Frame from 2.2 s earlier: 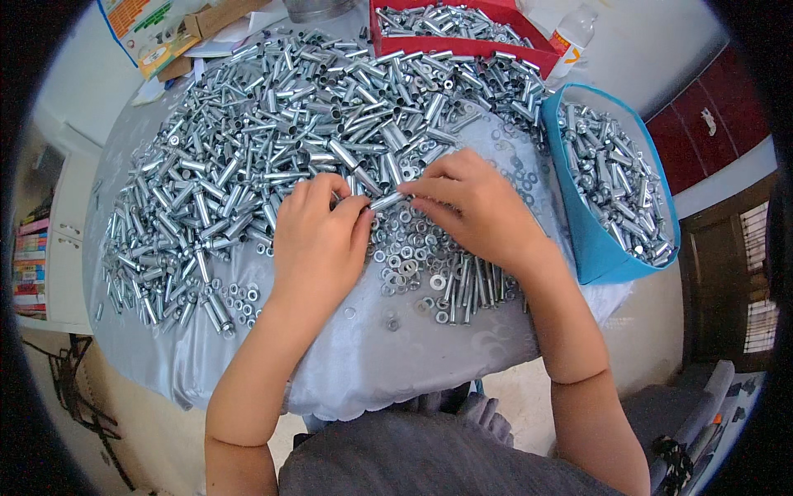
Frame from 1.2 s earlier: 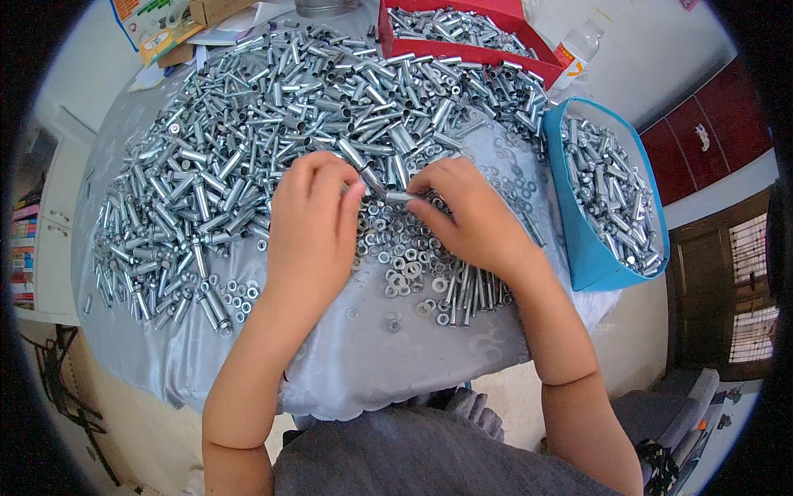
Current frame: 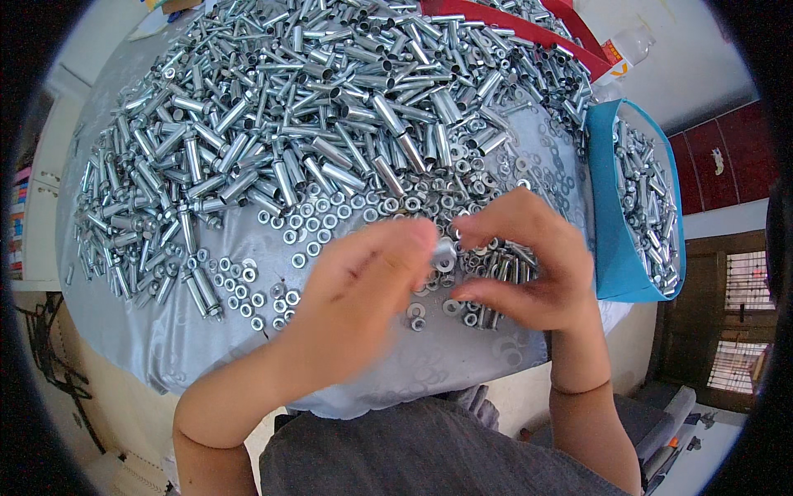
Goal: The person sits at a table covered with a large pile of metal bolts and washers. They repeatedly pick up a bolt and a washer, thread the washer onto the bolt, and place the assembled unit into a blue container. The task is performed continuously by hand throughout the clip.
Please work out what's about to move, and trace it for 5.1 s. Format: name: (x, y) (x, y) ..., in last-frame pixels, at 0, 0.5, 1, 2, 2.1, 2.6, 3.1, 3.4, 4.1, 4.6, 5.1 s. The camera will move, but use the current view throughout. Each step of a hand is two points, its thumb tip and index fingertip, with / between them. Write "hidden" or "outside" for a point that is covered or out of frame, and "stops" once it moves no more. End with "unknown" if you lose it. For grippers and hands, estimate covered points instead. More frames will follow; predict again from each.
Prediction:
steel anchor sleeve: (439, 253) (377, 212) (394, 219) (413, 246) (393, 233) (287, 152) (280, 130) (238, 109) (207, 87) (252, 85) (375, 143)
steel threaded bolt: hidden hidden hidden hidden hidden hidden hidden hidden (329, 181) (368, 170) (376, 272)
flat steel washer: hidden hidden (426, 275) (477, 262) (483, 256) (529, 180) (520, 185) hidden hidden hidden hidden
left hand: (416, 221)/(418, 277) (347, 166)/(356, 246) (358, 173)/(369, 248) (397, 209)/(405, 263) (378, 191)/(390, 250) (264, 130)/(303, 162) (257, 111)/(297, 133) (216, 98)/(253, 109) (184, 83)/(229, 83) (234, 85)/(277, 83) (385, 168)/(388, 150)
right hand: (461, 289)/(465, 252) (455, 282)/(438, 268) (445, 278)/(438, 261) (480, 269)/(482, 238) (490, 260)/(487, 228) (545, 177)/(518, 158) (522, 184)/(509, 163) (405, 192)/(395, 175) (336, 175)/(332, 163) (371, 153)/(364, 133) (386, 305)/(379, 295)

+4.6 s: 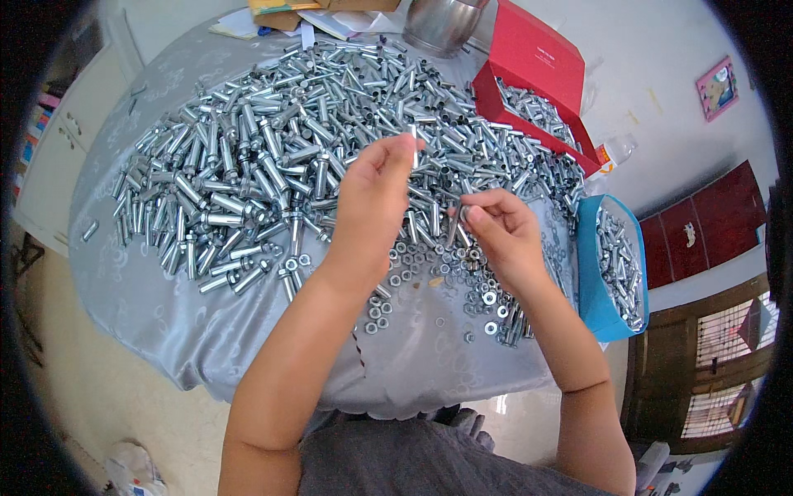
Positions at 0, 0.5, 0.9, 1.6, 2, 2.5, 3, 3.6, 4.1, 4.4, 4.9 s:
steel anchor sleeve: (413, 146) (478, 209) (497, 225) (403, 287) (406, 287) (409, 295) (438, 356) (431, 342) (425, 339) stops
steel threaded bolt: (455, 224) (452, 293) (444, 311) (431, 339) (428, 339) (428, 342) (433, 342) (438, 343) (430, 339) stops
flat steel washer: hidden hidden hidden hidden hidden hidden hidden hidden (449, 347) (440, 340) (430, 339)
left hand: (408, 142)/(424, 151) (487, 224)/(479, 214) (502, 254)/(495, 226) (411, 306)/(403, 281) (411, 305)/(405, 283) (416, 315)/(408, 289) (436, 365)/(435, 347) (437, 355)/(431, 339) (421, 349)/(413, 342) stops
right hand: (467, 214)/(461, 200) (456, 316)/(456, 307) (461, 338)/(453, 328) (451, 368)/(432, 360) (445, 370)/(426, 361) (453, 370)/(437, 363) (504, 291)/(509, 282) (496, 301)/(502, 290) (458, 348)/(453, 332) (450, 344)/(445, 332) (441, 337)/(434, 322)

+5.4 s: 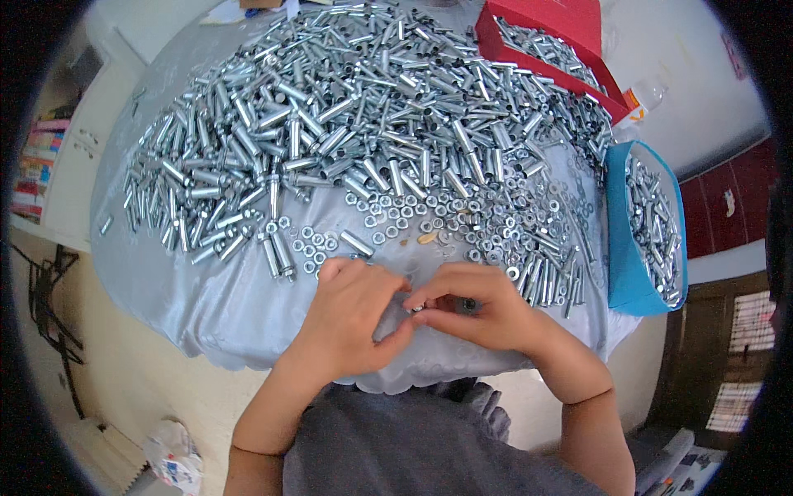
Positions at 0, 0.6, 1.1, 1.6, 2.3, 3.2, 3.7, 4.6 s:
steel threaded bolt: (419, 308) (406, 318) hidden hidden hidden hidden hidden (428, 300)
left hand: (400, 313)/(399, 291) (386, 303)/(363, 264) (404, 321)/(380, 282) (411, 314)/(387, 275) (411, 315)/(390, 273) (431, 298)/(406, 259) (437, 315)/(414, 283) (407, 315)/(409, 298)
right hand: (426, 319)/(415, 302) (421, 329)/(408, 315) (422, 318)/(415, 300) (422, 322)/(417, 278) (423, 329)/(418, 304) (429, 322)/(427, 290) (430, 321)/(434, 291) (427, 330)/(420, 295)

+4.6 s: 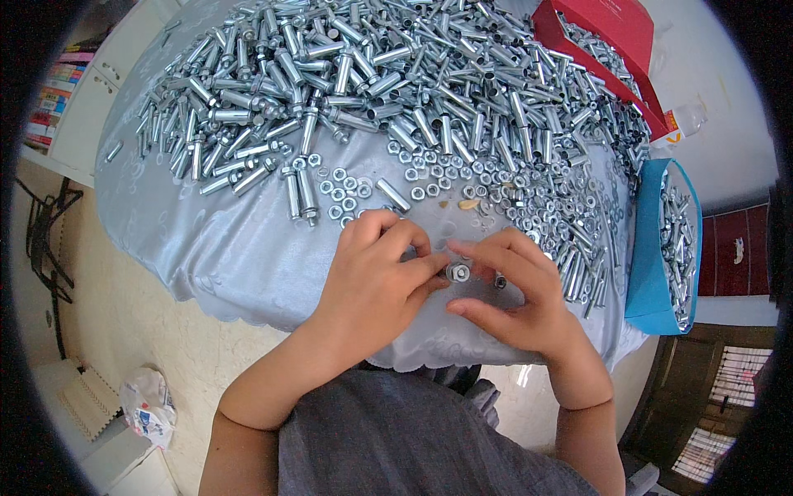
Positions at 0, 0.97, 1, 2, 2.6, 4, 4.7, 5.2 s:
steel anchor sleeve: (449, 270) (447, 271) (447, 271) (470, 258) (517, 212) hidden hidden hidden
steel threaded bolt: (458, 272) (457, 273) (457, 273) (491, 245) (528, 214) hidden hidden hidden
flat steel washer: (460, 272) (458, 273) (457, 273) (495, 243) hidden hidden hidden hidden
steel hex nut: (501, 283) (500, 282) (501, 281) (499, 244) hidden hidden hidden hidden
left hand: (434, 284)/(440, 265) (432, 285)/(440, 264) (432, 285)/(440, 264) (455, 278)/(447, 257) (516, 203)/(483, 214) (502, 122)/(487, 134) (492, 209)/(506, 184) (472, 175)/(497, 134)
right hand: (458, 303)/(459, 261) (513, 285)/(498, 271) (510, 287)/(494, 274) (499, 259)/(498, 231) (525, 220)/(535, 197) (639, 180)/(625, 187) (636, 172)/(622, 170) (618, 171)/(604, 162)

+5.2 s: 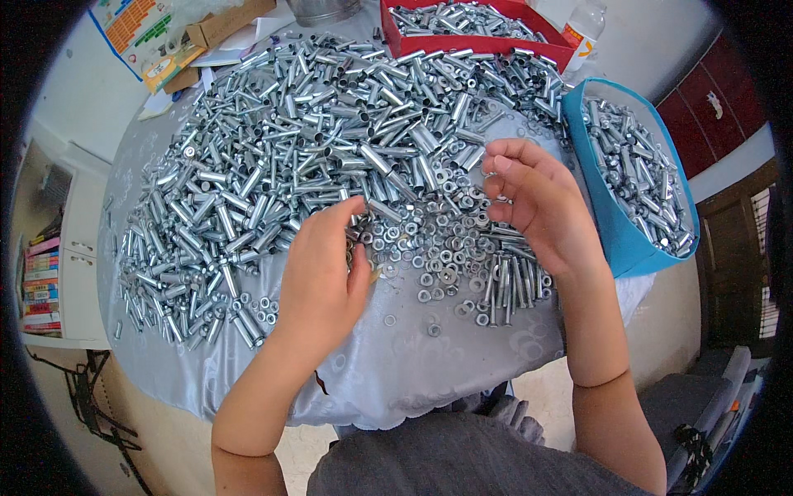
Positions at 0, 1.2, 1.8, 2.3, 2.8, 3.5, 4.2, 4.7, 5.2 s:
steel anchor sleeve: (384, 211) (387, 210) (396, 229) (397, 247) (415, 260) (414, 262) (397, 256) (410, 292) (397, 287)
steel threaded bolt: hidden hidden (487, 289) (462, 250) (443, 234) (422, 257) (396, 254) (419, 286) (420, 288)
left hand: (361, 251)/(358, 206) (365, 229)/(376, 217) (375, 243)/(380, 222) (400, 264)/(393, 227) (416, 278)/(405, 233) (421, 275)/(399, 226) (383, 259)/(376, 229) (432, 306)/(415, 291) (376, 264)/(381, 299)
right hand: (504, 159)/(490, 153) (515, 295)/(505, 285) (504, 296)/(495, 287) (467, 262)/(467, 236) (449, 246)/(447, 215) (446, 248)/(446, 223) (429, 289)/(425, 269) (435, 288)/(441, 295) (436, 305)/(442, 300)

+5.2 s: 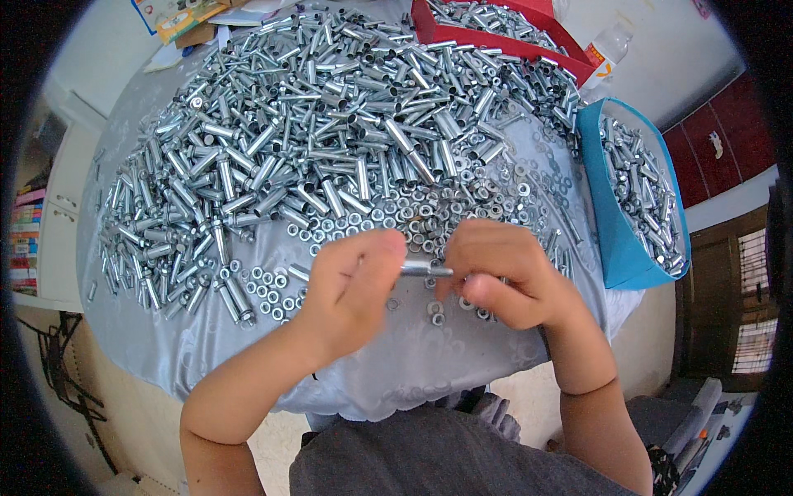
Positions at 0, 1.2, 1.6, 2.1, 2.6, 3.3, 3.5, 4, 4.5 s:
steel anchor sleeve: (411, 267) (361, 225) (351, 220) (354, 223) (367, 233) (355, 221) (357, 222) (363, 224) (367, 224)
steel threaded bolt: (435, 270) (388, 224) (377, 217) (380, 221) (394, 231) (381, 218) (383, 219) (388, 222) (392, 222)
left hand: (392, 240)/(390, 279) (329, 190)/(347, 246) (318, 186)/(334, 243) (321, 186)/(330, 246) (335, 199)/(351, 249) (311, 186)/(332, 241) (324, 195)/(347, 221) (335, 195)/(352, 237) (342, 199)/(365, 225)
right hand: (452, 289)/(455, 286) (491, 276)/(465, 267) (503, 264)/(492, 252) (478, 254)/(466, 234) (462, 239)/(457, 218) (450, 243)/(444, 223) (461, 236)/(454, 215) (467, 237)/(460, 219) (477, 249)/(473, 227)

